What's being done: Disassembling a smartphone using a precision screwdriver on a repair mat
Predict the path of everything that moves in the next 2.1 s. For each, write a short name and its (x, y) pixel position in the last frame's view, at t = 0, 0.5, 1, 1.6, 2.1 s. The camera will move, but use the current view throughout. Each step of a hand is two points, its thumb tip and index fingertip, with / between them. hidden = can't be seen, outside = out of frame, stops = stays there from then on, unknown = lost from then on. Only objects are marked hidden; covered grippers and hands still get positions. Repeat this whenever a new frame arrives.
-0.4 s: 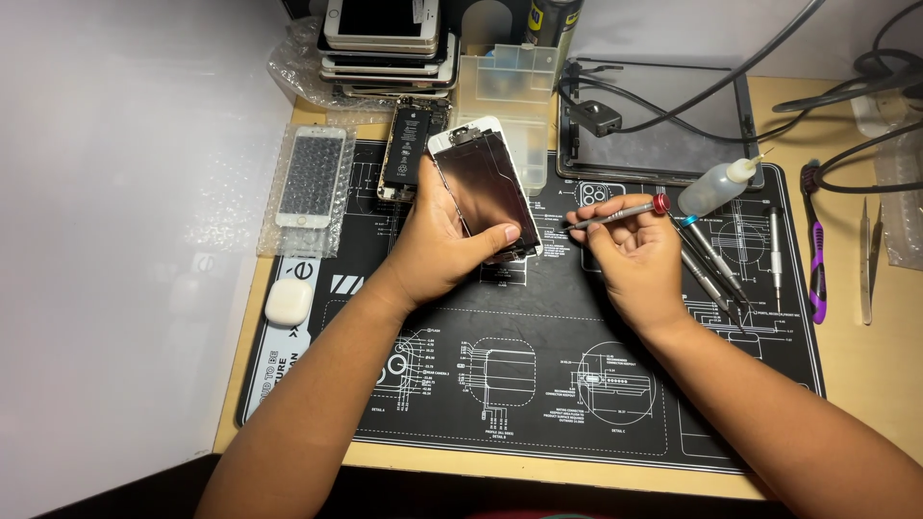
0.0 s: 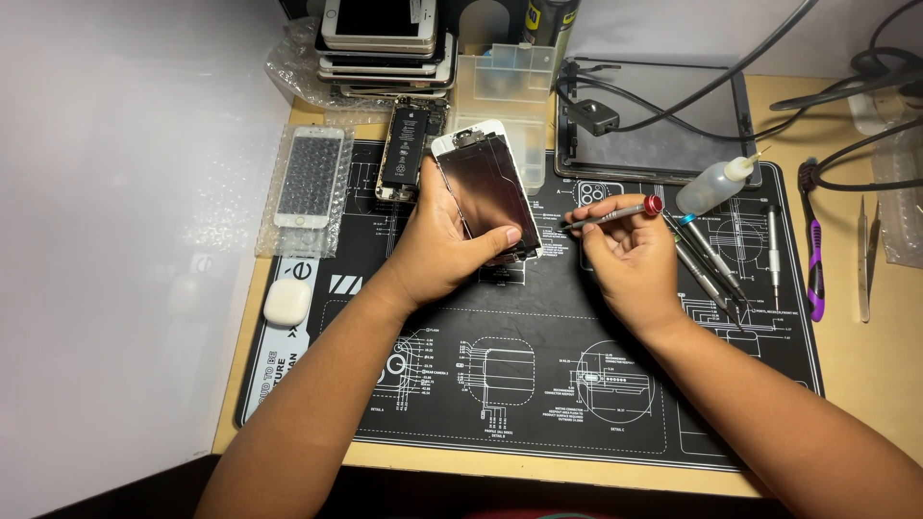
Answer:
red-capped precision screwdriver: (616, 215) (612, 216) (583, 268) (605, 244) (605, 246)
right hand: (586, 225)/(594, 211) (582, 225)/(592, 213) (559, 249)/(556, 246) (575, 232)/(568, 233) (570, 233)/(561, 235)

